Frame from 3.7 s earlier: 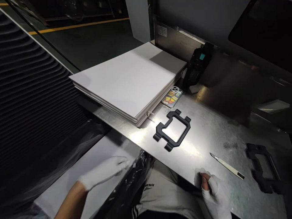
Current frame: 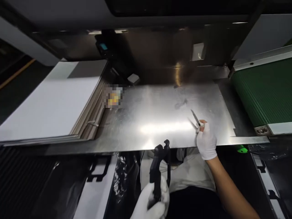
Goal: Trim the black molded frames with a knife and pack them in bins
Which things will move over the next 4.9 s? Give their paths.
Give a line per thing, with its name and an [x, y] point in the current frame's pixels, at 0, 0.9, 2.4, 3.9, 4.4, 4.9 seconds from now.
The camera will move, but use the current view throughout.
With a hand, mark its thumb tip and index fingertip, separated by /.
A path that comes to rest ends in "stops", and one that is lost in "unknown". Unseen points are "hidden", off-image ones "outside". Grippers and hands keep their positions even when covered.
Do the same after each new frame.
black molded frame: [161, 170] [165, 187] [161, 188] [162, 194] stops
silver utility knife: [197, 120] [170, 201] [173, 196] [177, 194] [169, 203] [173, 198]
left hand: [167, 195]/[164, 197] [169, 206]/[169, 206] [170, 204]/[168, 198] [152, 187]/[167, 206] unknown
right hand: [202, 127]/[200, 122] [168, 201]/[173, 203] [174, 197]/[179, 208] [177, 195]/[182, 206] [169, 202]/[174, 209] [171, 198]/[176, 207]

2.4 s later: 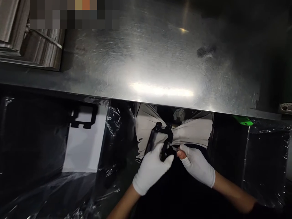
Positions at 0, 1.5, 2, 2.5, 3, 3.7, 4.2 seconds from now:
black molded frame: [159, 141] [163, 146] [163, 147] [162, 147] [178, 76] [191, 71] [195, 74]
silver utility knife: [178, 150] [182, 149] [170, 154] [175, 151] [232, 89] [186, 96] [187, 95]
left hand: [170, 154]/[166, 149] [153, 140]/[167, 156] unknown
right hand: [178, 150]/[179, 158] [181, 149]/[181, 157] [169, 153]/[172, 158] [173, 151]/[175, 157] [237, 89]/[229, 94] [191, 93]/[187, 92] [196, 91]/[190, 90]

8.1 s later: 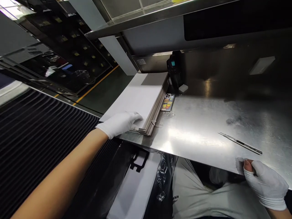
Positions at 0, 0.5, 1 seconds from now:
white cardboard sheet: [136, 100] [136, 100] [142, 98]
left hand: [136, 127]/[142, 121] [140, 125]/[137, 120] [174, 137]/[172, 140]
right hand: [245, 162]/[254, 175] [230, 155]/[231, 160] [139, 134]/[142, 124]

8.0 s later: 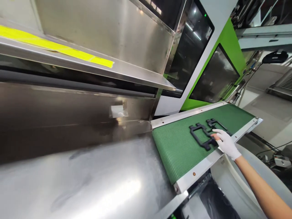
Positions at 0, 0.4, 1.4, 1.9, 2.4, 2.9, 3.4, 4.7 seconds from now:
black molded frame: [218, 128] [208, 129] hidden hidden hidden hidden hidden hidden
black molded frame: [202, 136] [202, 136] [131, 188] [135, 175] stops
right hand: [217, 135]/[212, 134] [207, 132]/[212, 136] [119, 208]/[130, 206] outside [221, 209]/outside outside unknown

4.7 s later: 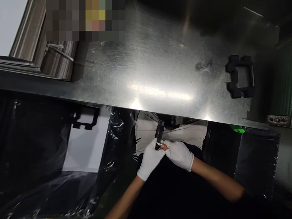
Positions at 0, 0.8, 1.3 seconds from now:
black molded frame: [159, 135] [159, 135] [155, 142]
silver utility knife: [164, 146] [164, 144] [170, 135]
left hand: [164, 147]/[163, 147] [163, 146]/[163, 147] [157, 147]/[158, 146]
right hand: [162, 146]/[162, 146] [162, 144]/[163, 147] [165, 138]/[162, 132]

